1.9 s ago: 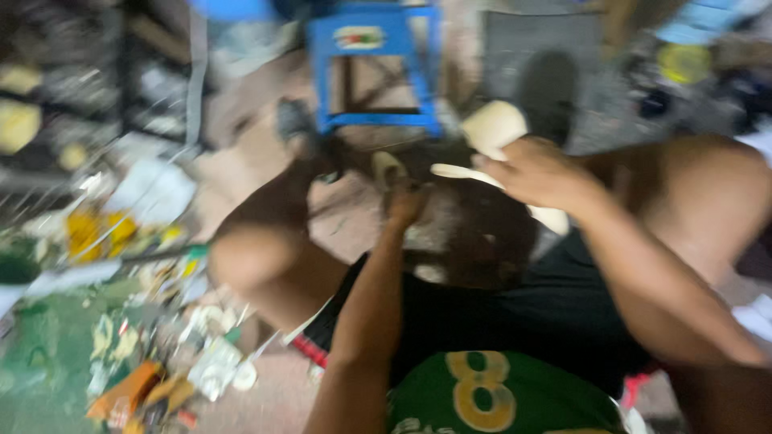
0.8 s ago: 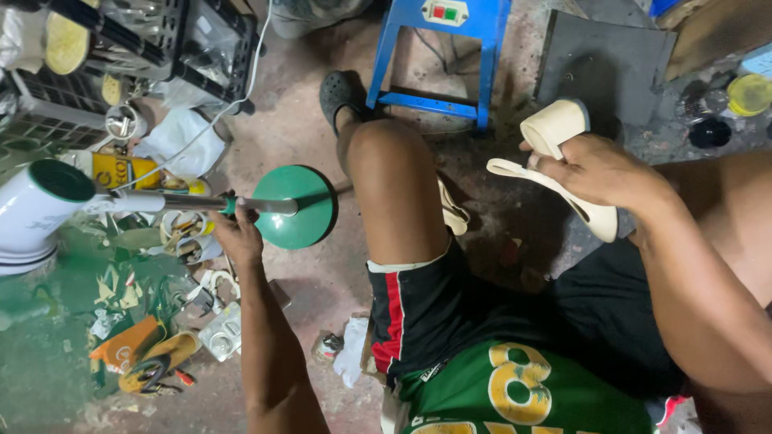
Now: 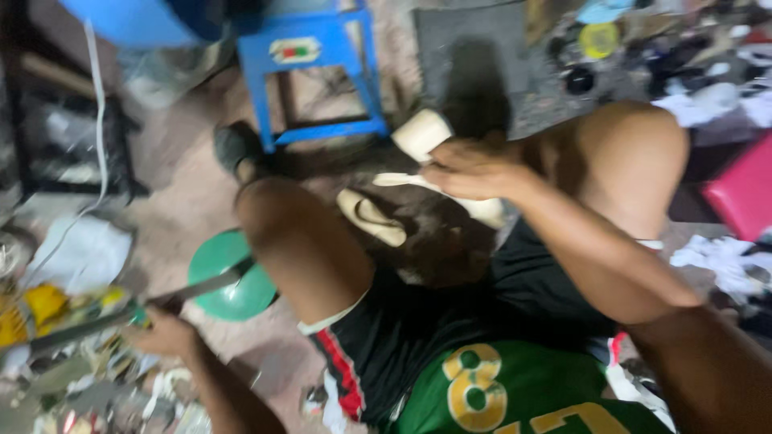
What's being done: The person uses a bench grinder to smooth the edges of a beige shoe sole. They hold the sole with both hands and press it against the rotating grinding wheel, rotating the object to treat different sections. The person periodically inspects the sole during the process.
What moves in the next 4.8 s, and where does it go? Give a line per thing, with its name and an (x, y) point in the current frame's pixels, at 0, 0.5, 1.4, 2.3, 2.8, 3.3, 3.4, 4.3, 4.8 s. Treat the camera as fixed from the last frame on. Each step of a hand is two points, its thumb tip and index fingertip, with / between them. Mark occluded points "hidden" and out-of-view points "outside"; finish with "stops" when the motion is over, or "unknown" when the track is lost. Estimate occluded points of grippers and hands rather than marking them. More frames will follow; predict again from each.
beige slingback heeled shoe: (440, 178) (442, 164) (419, 174) (430, 164) (419, 167) (432, 165) (440, 155) (492, 179) (475, 157)
green and white pedestal fan: (115, 321) (137, 298) (150, 274) stops
left hand: (144, 295)/(115, 303) (163, 280)/(125, 298) (323, 267)/(303, 251) (405, 118)/(421, 122) (400, 125)/(408, 128) (413, 119)/(418, 119) (421, 113)/(427, 112) (477, 127)/(469, 102) (468, 140)/(444, 111)
right hand: (421, 174)/(428, 156) (429, 130)/(437, 123) (400, 154)/(410, 146) outside outside outside outside (493, 113)/(490, 65) (503, 175)/(472, 151)

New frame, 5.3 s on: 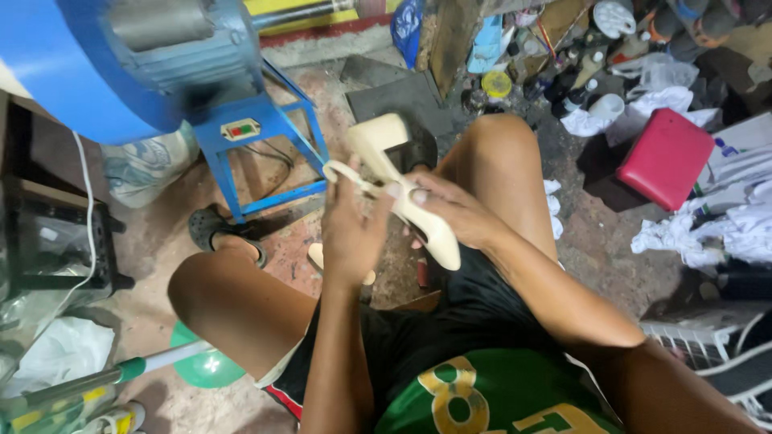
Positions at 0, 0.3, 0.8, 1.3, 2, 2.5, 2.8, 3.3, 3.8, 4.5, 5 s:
beige slingback heeled shoe: (404, 199) (453, 122) (469, 141) (439, 141) (464, 94) (393, 143) (397, 140) (389, 147) (425, 124) (397, 146) (434, 148)
left hand: (394, 191)/(352, 156) (327, 194)/(297, 151) (244, 157)/(252, 157) (262, 129)/(262, 131) (241, 162)/(240, 166) (233, 383)/(236, 387) (266, 411)/(270, 413) (261, 393)/(264, 393) (317, 203)/(294, 179) (361, 95)/(371, 79) (390, 96)/(377, 84)
right hand: (415, 196)/(395, 186) (478, 110)/(434, 116) (478, 139)/(465, 123) (449, 127)/(437, 131) (486, 62)/(440, 72) (404, 124)/(385, 134) (400, 118)/(379, 128) (392, 124)/(373, 132) (416, 145)/(432, 108) (429, 126)/(428, 102) (428, 144)/(414, 130)

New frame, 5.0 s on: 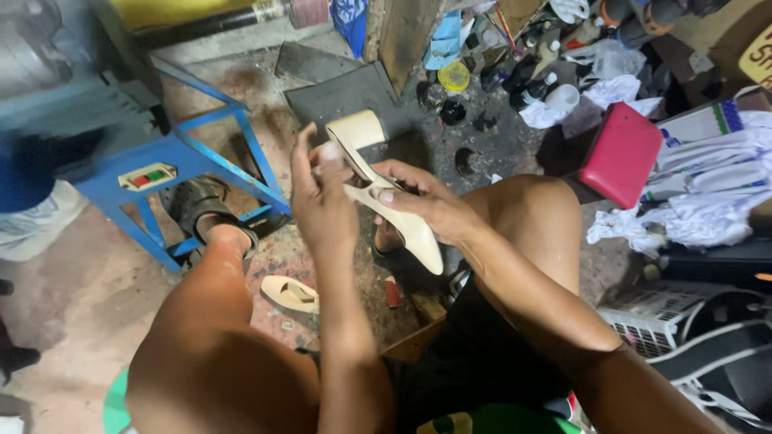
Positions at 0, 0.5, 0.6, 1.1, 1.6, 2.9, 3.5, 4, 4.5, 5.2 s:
beige slingback heeled shoe: (388, 199) (396, 193) (397, 192) (401, 202) (372, 209) (336, 144) (335, 118) (334, 100) stops
left hand: (328, 147)/(310, 128) (291, 173)/(296, 157) (286, 172)/(293, 163) (230, 206)/(239, 203) (167, 195)/(178, 189) (299, 100)/(308, 106) (283, 79)/(293, 86) (281, 62)/(296, 72) (282, 59)/(302, 67) (282, 65)/(303, 70)
right hand: (380, 198)/(361, 176) (397, 213)/(385, 173) (399, 215)/(387, 175) (403, 218)/(387, 173) (370, 203)/(359, 187) (332, 100)/(319, 79) (312, 75)/(298, 68) (314, 63)/(300, 67) (316, 59)/(306, 66) (316, 66)/(306, 71)

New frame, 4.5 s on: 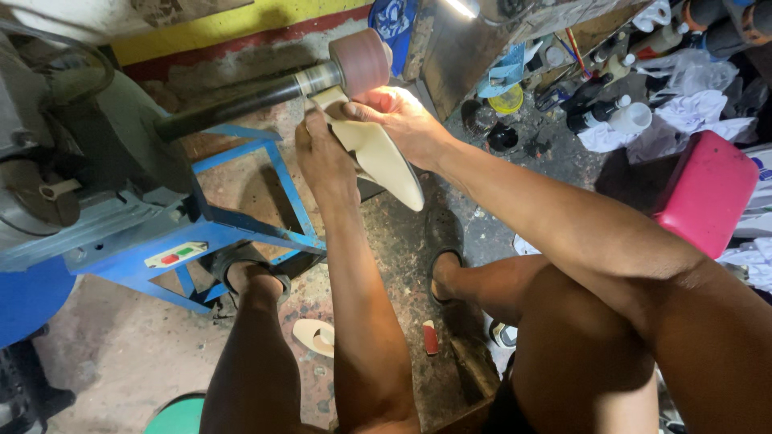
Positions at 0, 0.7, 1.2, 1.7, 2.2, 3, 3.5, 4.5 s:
beige slingback heeled shoe: (372, 147) (369, 149) (371, 147) (374, 155) (379, 166) (369, 151) (375, 149) (379, 166)

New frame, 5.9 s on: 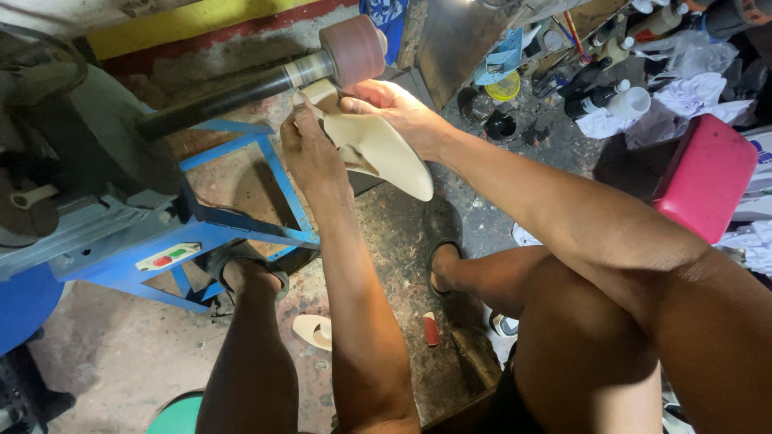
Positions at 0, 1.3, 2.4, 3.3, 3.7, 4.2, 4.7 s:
beige slingback heeled shoe: (372, 142) (378, 149) (380, 172) (366, 144) (365, 139) (375, 150) (375, 162)
left hand: (295, 104)/(314, 103) (304, 103)/(324, 104) (335, 129)/(311, 104) (293, 100)/(315, 98) (291, 95)/(312, 95) (298, 98)/(322, 98) (306, 108)/(322, 102)
right hand: (342, 103)/(330, 104) (350, 103)/(332, 92) (360, 104)/(336, 94) (342, 100)/(325, 93) (341, 94)/(326, 94) (346, 98)/(329, 90) (350, 104)/(335, 90)

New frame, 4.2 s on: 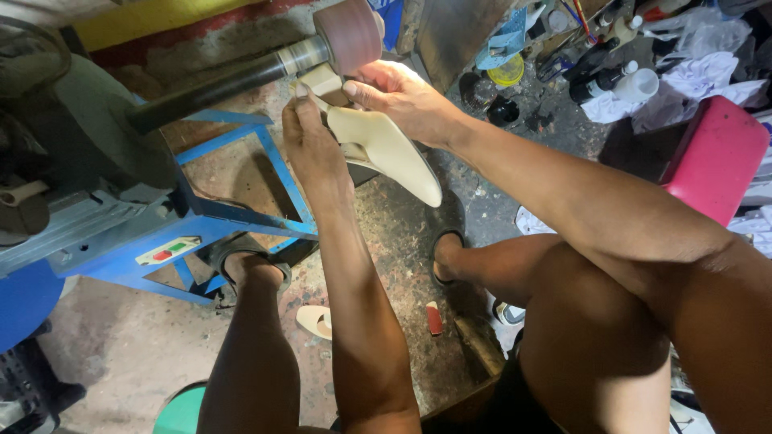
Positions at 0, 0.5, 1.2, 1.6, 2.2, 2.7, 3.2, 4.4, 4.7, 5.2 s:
beige slingback heeled shoe: (376, 141) (376, 153) (379, 158) (371, 156) (368, 155) (370, 153) (373, 156) (372, 145) (370, 149) (373, 156)
left hand: (297, 89)/(322, 88) (305, 99)/(321, 93) (334, 113)/(311, 85) (329, 110)/(307, 83) (306, 98)/(307, 84) (310, 95)/(309, 76) (320, 101)/(309, 76) (309, 92)/(320, 81) (313, 94)/(317, 77) (320, 104)/(313, 76)
right hand: (345, 88)/(328, 81) (350, 94)/(334, 80) (359, 83)/(342, 75) (361, 96)/(342, 82) (349, 89)/(338, 80) (352, 85)/(346, 71) (358, 92)/(344, 78) (352, 80)/(342, 75) (356, 84)/(347, 72) (358, 95)/(343, 79)

